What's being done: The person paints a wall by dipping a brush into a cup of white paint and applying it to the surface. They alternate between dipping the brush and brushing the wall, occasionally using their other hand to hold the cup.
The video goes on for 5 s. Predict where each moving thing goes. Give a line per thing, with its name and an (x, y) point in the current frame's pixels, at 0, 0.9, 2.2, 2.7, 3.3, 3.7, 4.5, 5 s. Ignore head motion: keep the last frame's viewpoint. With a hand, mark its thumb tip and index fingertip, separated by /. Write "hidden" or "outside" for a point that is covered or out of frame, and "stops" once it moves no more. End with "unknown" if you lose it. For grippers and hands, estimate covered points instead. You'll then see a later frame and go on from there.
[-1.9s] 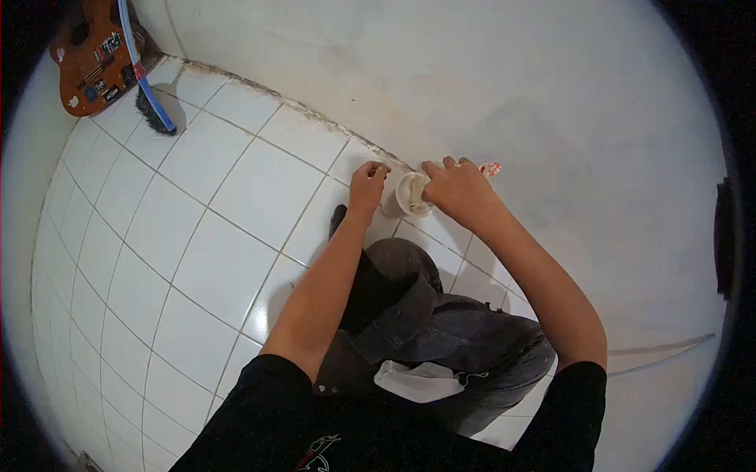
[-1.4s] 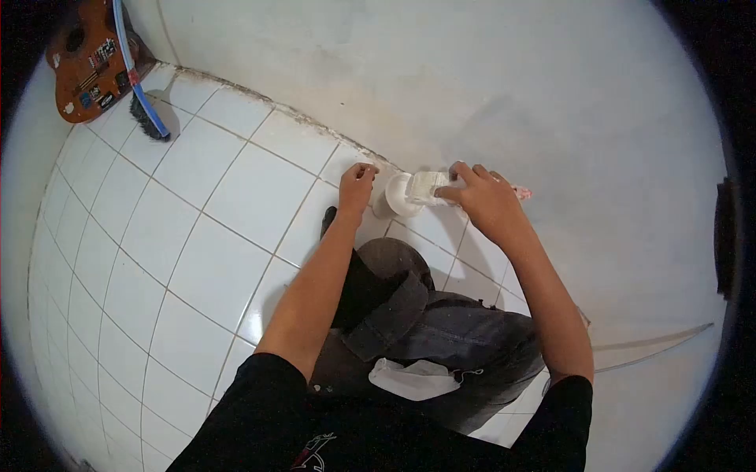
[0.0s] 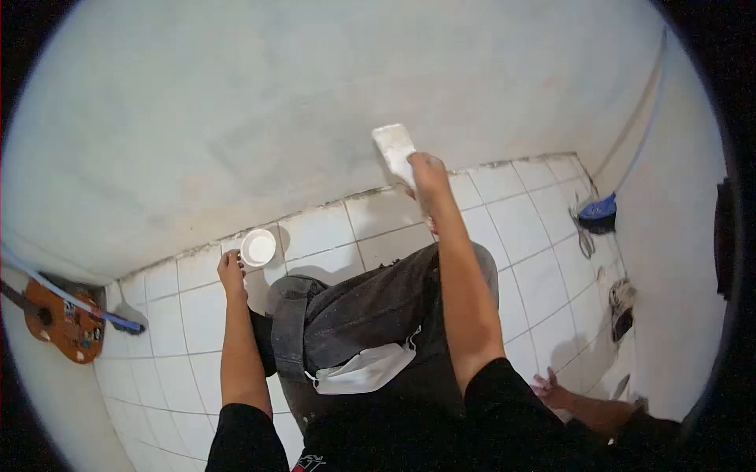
wide white paintbrush with red-tipped handle: (404, 168) (406, 179) (404, 177) (410, 156) (407, 192) (408, 164) (400, 168) (408, 134)
right hand: (410, 160)/(405, 165) (406, 176)/(413, 181) (400, 163)/(408, 165) (411, 145)/(412, 142) (402, 183)/(410, 187) (406, 147)/(411, 147) (402, 153)/(412, 155) (412, 118)/(409, 116)

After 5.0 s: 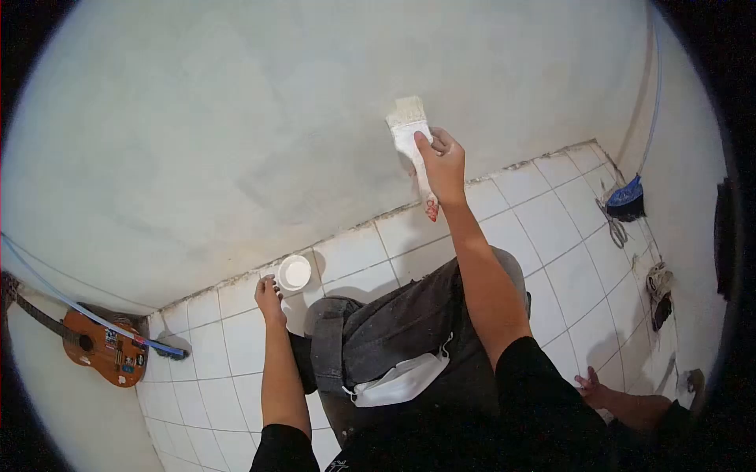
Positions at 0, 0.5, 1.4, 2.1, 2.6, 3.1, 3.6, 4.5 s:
wide white paintbrush with red-tipped handle: (417, 150) (420, 182) (431, 202) (369, 218) (385, 206) (299, 204) (281, 253) (280, 255)
right hand: (418, 135)/(416, 132) (423, 165)/(432, 162) (421, 190)/(432, 182) (366, 234)/(361, 215) (375, 205)/(374, 202) (288, 203)/(295, 201) (273, 255)/(288, 251) (273, 261)/(289, 256)

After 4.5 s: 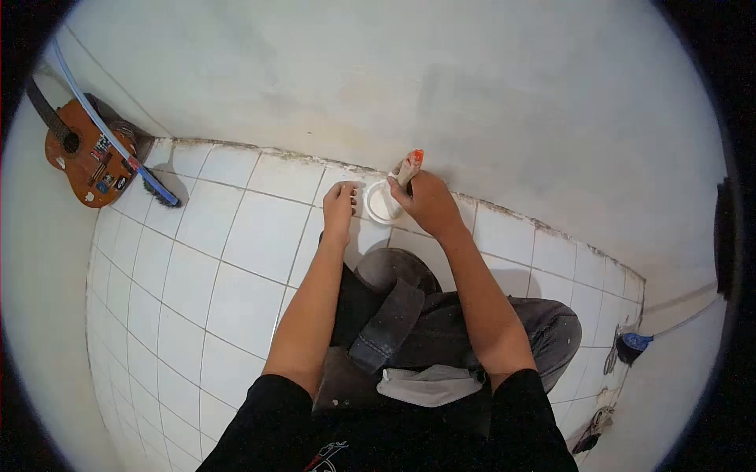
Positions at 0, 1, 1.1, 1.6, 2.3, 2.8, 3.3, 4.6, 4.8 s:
wide white paintbrush with red-tipped handle: (402, 179) (403, 179) (403, 180) (398, 179) (434, 175) (450, 175) (497, 191) (416, 195) (414, 197)
white paint cup with handle: (382, 202) (382, 201) (382, 202) (382, 202) (383, 202) (387, 201) (387, 201) (362, 190) (361, 189)
left hand: (351, 184)/(359, 186) (351, 186)/(357, 187) (351, 187)/(358, 188) (352, 186)/(357, 187) (352, 186)/(358, 186) (352, 187)/(357, 189) (351, 186)/(356, 188) (339, 184)/(338, 180) (339, 183)/(339, 180)
right hand: (392, 181)/(409, 187) (393, 184)/(409, 186) (393, 183)/(409, 185) (391, 185)/(411, 183) (430, 165)/(434, 166) (473, 165)/(462, 169) (506, 221)/(495, 183) (418, 201)/(425, 184) (417, 199)/(423, 186)

